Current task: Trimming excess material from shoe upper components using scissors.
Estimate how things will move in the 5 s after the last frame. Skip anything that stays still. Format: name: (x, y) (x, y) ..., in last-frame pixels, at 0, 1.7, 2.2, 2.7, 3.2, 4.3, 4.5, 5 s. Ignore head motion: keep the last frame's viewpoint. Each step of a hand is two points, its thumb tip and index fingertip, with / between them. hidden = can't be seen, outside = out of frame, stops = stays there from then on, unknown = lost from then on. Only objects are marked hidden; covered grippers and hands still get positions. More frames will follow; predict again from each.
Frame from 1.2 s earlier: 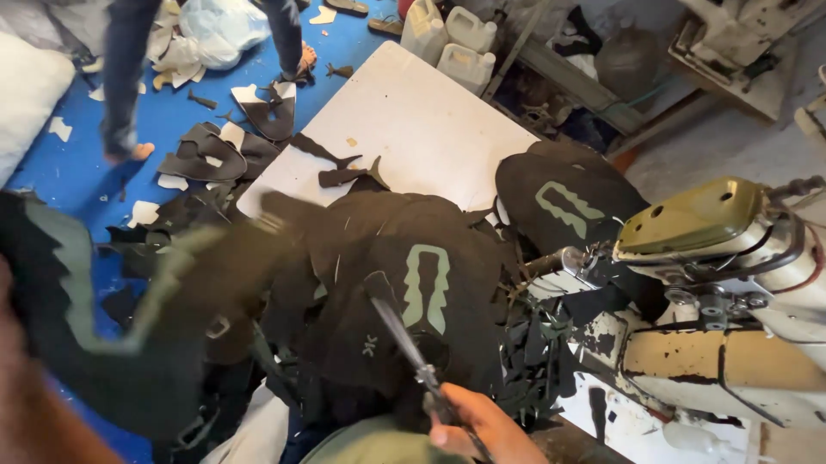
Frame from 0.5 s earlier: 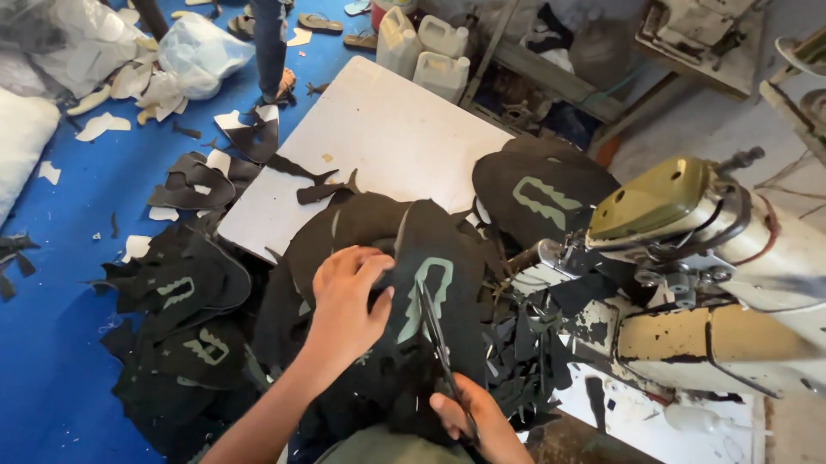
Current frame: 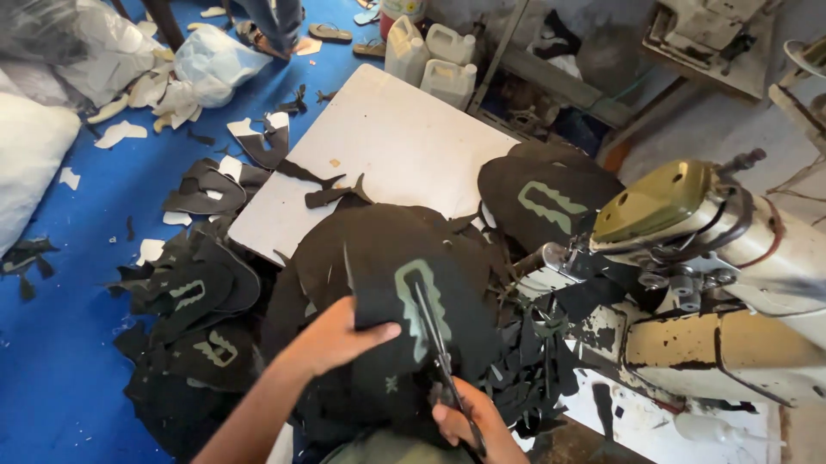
black shoe upper with green trim: (416, 303) (368, 260) (398, 277) (391, 280) (396, 292) (405, 303) (406, 303) (400, 315)
left hand: (391, 330)/(393, 308) (367, 307)/(372, 289) (386, 328)/(389, 307) (359, 312)/(365, 295) (361, 312)/(363, 286) (378, 329)/(379, 300) (379, 331)/(382, 306) (373, 318)/(374, 282)

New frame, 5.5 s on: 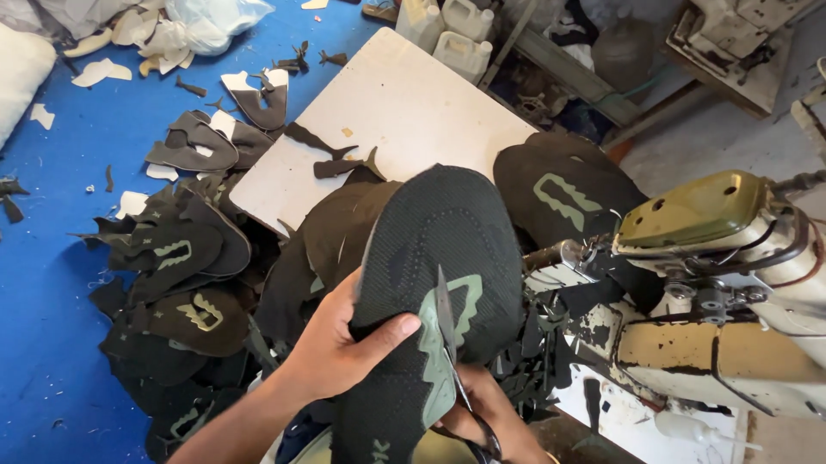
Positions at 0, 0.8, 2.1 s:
metal scissors: (452, 358) (452, 349) (470, 316)
black shoe upper with green trim: (432, 312) (432, 311) (468, 317)
left hand: (411, 323)/(414, 276) (408, 318)/(410, 284) (423, 322)/(433, 247)
right hand: (441, 413)/(419, 376) (441, 399)/(425, 378) (560, 406)/(476, 344)

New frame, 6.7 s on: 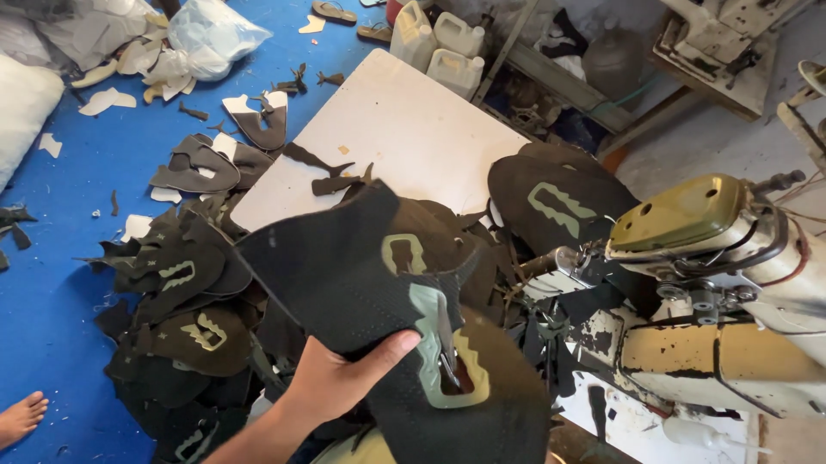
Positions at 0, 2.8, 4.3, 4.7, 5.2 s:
black shoe upper with green trim: (413, 342) hidden (162, 282) stops
black shoe upper with green trim: (410, 255) (410, 255) (387, 253) (387, 259) (390, 274)

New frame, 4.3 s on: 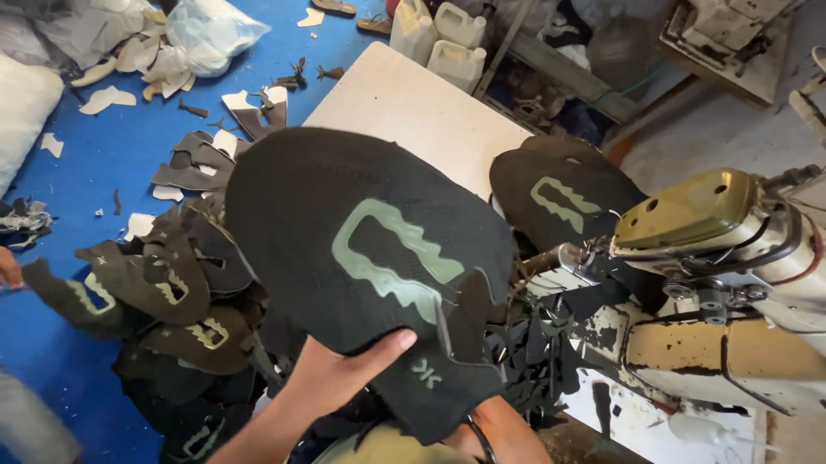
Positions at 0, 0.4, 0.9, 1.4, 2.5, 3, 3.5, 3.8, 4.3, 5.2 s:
black shoe upper with green trim: (381, 258) (385, 261) (390, 278) (397, 279) (417, 298) (421, 317) (421, 301) (414, 308) (428, 325) (428, 323)
left hand: (401, 339)/(396, 305) (399, 334)/(395, 303) (396, 339)/(398, 328) (382, 331)/(381, 305) (377, 322)/(377, 288) (385, 337)/(388, 303) (389, 330)/(389, 301) (380, 329)/(386, 292) (408, 356)/(413, 324) (389, 327)/(397, 276)

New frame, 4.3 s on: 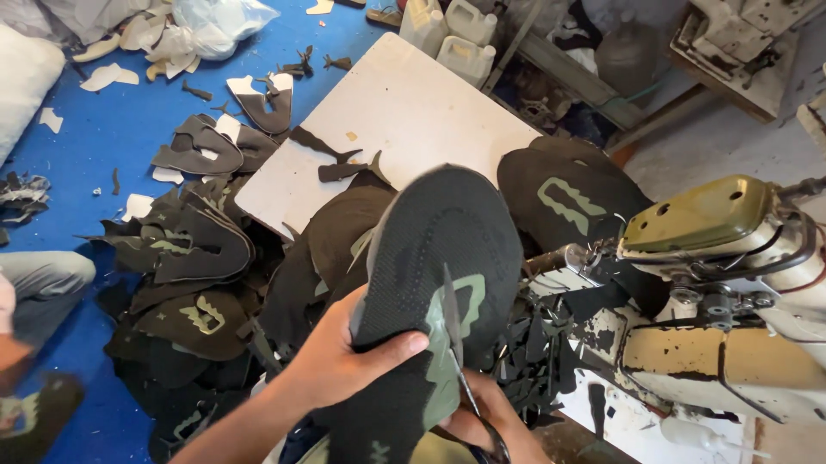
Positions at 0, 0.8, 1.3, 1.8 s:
metal scissors: (458, 361) (458, 353) (462, 354) (457, 305)
black shoe upper with green trim: (436, 316) (438, 313) (449, 328) (454, 306)
left hand: (419, 345)/(423, 314) (403, 315)/(411, 265) (422, 324)/(427, 281) (410, 320)/(413, 268)
right hand: (440, 411)/(422, 372) (448, 408)/(434, 398) (444, 398)/(429, 349) (475, 376)/(458, 341)

